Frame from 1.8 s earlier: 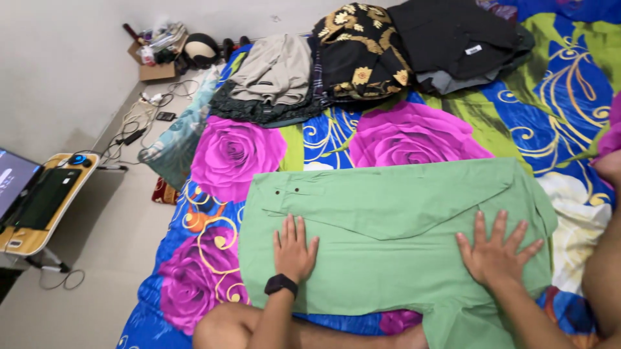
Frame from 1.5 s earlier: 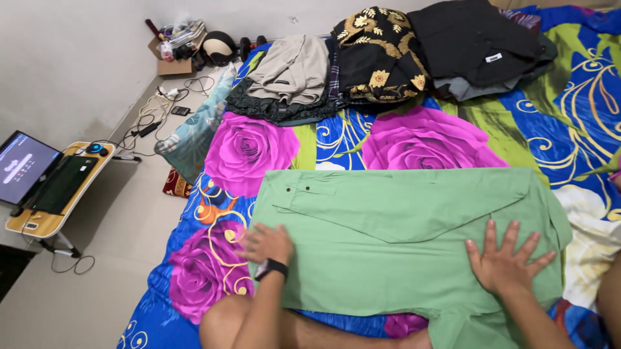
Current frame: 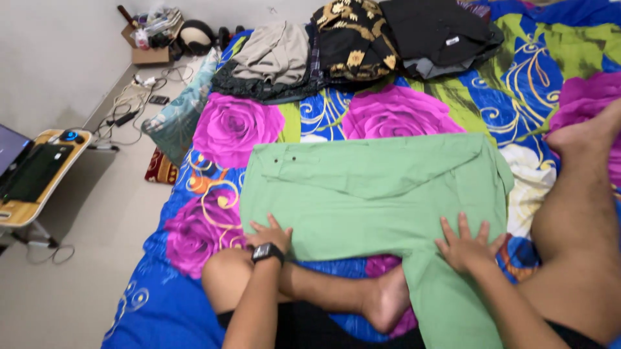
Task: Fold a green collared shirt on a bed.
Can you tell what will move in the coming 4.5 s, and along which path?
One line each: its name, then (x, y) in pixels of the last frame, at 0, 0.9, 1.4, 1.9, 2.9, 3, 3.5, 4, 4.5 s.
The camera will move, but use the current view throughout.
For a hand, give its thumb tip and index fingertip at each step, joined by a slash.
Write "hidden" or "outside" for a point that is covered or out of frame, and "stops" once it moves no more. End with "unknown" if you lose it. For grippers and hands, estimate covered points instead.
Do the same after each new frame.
green collared shirt: (380, 208) (374, 210) (371, 204) (369, 205) (360, 205) (364, 205) (374, 197) (375, 190) (368, 201)
left hand: (289, 229)/(267, 213) (324, 259)/(326, 250) (264, 245)/(269, 242) (260, 247)/(261, 246) (263, 248)/(263, 244) (257, 247)/(261, 245) (256, 233)/(259, 228) (255, 212)/(256, 208) (250, 251)/(252, 250)
right hand: (435, 243)/(443, 219) (454, 268)/(446, 250) (456, 259)/(447, 247) (453, 273)/(448, 254) (470, 275)/(460, 256) (472, 267)/(456, 245) (472, 227)/(463, 220) (460, 205)/(461, 203) (470, 245)/(460, 242)

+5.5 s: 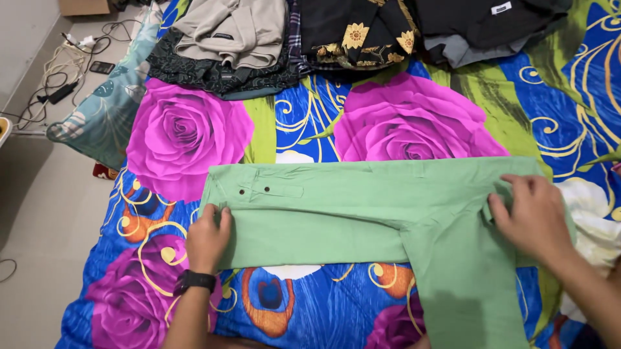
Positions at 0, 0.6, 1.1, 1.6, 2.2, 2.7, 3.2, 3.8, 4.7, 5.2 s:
green collared shirt: (390, 217) (385, 214) (370, 220) (385, 215) (379, 211) (384, 215) (388, 209) stops
left hand: (227, 210)/(217, 212) (326, 281)/(322, 273) (405, 241)/(383, 205) (376, 254)/(375, 230) (246, 266)/(249, 248) (244, 261)/(242, 228) (322, 203)/(318, 196) (254, 236)/(246, 208) (276, 241)/(272, 214) (267, 229)/(257, 200)
right hand: (491, 201)/(505, 181) (489, 342)/(495, 294) (543, 182)/(507, 171) (487, 220)/(503, 196) (533, 241)/(540, 225) (537, 256)/(544, 237) (405, 249)/(396, 212) (367, 244)/(371, 211) stops

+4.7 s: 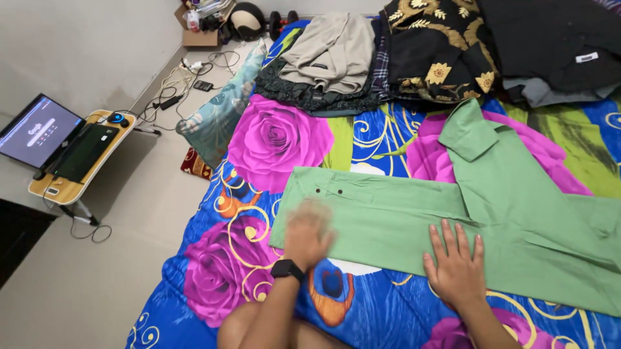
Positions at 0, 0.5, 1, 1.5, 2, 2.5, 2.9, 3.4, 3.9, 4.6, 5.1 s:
left hand: (340, 238)/(339, 214) (333, 227)/(328, 200) (325, 227)/(312, 197) (325, 227)/(311, 196) (327, 225)/(313, 196) (396, 235)/(386, 205) (368, 233)/(353, 207) (348, 226)/(336, 201) (312, 223)/(305, 199) stops
right hand: (426, 256)/(432, 226) (423, 253)/(430, 223) (354, 247)/(359, 218) (396, 237)/(415, 210) (443, 252)/(461, 221) (457, 258)/(476, 226) (459, 258)/(478, 226) (458, 256)/(478, 224) (455, 253)/(475, 225) (373, 245)/(383, 214) (424, 255)/(431, 223)

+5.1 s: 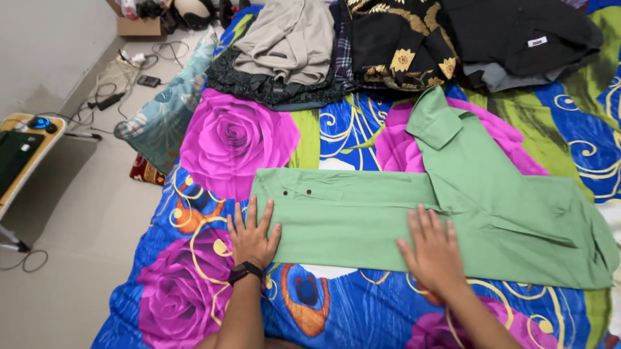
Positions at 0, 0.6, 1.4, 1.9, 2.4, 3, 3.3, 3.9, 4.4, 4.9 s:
green collared shirt: (425, 219) (425, 219) (425, 219) (423, 209) (422, 210) (400, 214) (402, 215) (412, 216) (404, 214) (403, 217)
left hand: (278, 225)/(270, 200) (289, 215)/(275, 193) (445, 246)/(447, 213) (450, 142)/(453, 119) (371, 127)/(377, 121) (279, 203)/(261, 193) (272, 207)/(256, 192) (264, 237)/(276, 215) (265, 215)/(257, 203) (390, 200)/(378, 196)
right hand: (396, 247)/(402, 214) (534, 256)/(541, 226) (534, 253)/(549, 226) (542, 254)/(558, 227) (539, 254)/(554, 227) (532, 260)/(542, 234) (526, 258)/(535, 237) stops

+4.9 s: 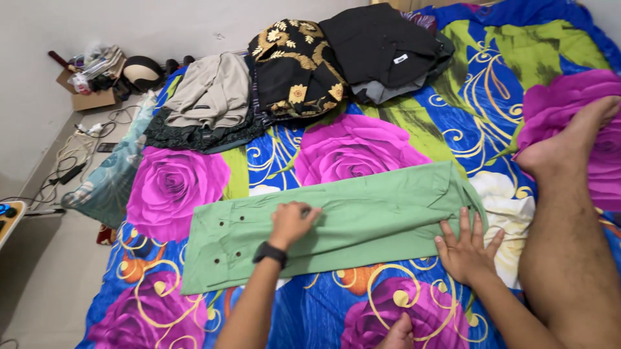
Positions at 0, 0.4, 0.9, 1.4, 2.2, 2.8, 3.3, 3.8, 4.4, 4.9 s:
left hand: (314, 211)/(307, 211) (324, 193)/(315, 182) (330, 236)/(331, 227) (318, 239)/(321, 229) (254, 275)/(248, 244) (259, 246)/(250, 222) (275, 235)/(263, 213) (287, 232)/(277, 210) (268, 248)/(260, 223) (273, 236)/(262, 218)
right hand: (439, 240)/(445, 220) (436, 240)/(442, 221) (437, 239)/(442, 220) (437, 238)/(442, 219) (423, 239)/(428, 225) (302, 235)/(301, 207) (321, 222)/(321, 200) (312, 223)/(320, 197) (321, 233)/(321, 206) (422, 219)/(432, 195)

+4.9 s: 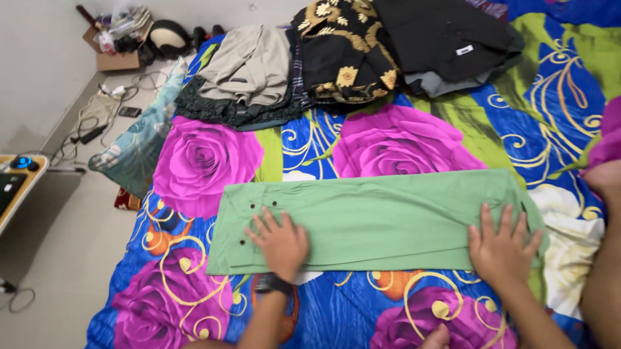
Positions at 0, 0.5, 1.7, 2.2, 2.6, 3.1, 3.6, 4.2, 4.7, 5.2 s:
left hand: (306, 227)/(295, 206) (405, 217)/(400, 188) (358, 247)/(356, 218) (277, 230)/(262, 209) (301, 225)/(286, 201) (276, 240)/(269, 213) (264, 239)/(251, 212) (271, 246)/(252, 213) (269, 247)/(251, 214) (297, 216)/(280, 198)
right hand: (471, 229)/(485, 205) (470, 229)/(484, 205) (477, 231)/(487, 214) (478, 231)/(484, 223) (482, 238)/(486, 227) (485, 233)/(490, 222) (301, 240)/(295, 215) (307, 236)/(313, 203) (337, 225)/(337, 197) (452, 215)/(472, 195)

